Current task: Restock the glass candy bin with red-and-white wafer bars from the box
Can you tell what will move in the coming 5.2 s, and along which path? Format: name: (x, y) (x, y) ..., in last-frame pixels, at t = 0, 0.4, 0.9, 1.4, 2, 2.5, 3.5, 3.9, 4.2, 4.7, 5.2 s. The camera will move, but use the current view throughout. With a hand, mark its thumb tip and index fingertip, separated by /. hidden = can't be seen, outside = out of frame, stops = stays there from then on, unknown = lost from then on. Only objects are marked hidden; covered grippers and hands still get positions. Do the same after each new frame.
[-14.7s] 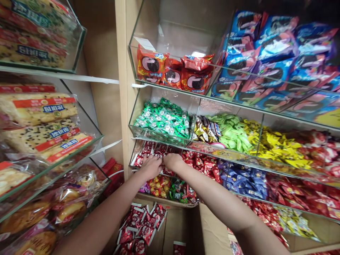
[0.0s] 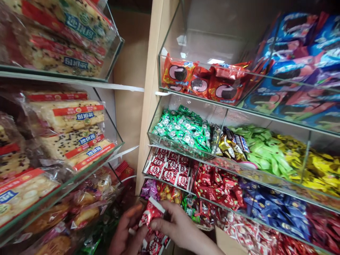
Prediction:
red-and-white wafer bar: (150, 216) (161, 219) (175, 223) (189, 227) (162, 215) (169, 191) hidden hidden hidden hidden hidden
right hand: (152, 222)/(151, 212) (171, 222)/(173, 226) (178, 232)/(178, 235) (186, 230)/(182, 224) (170, 217)/(171, 216) (176, 197)/(177, 192) (183, 192)/(181, 190) outside unknown

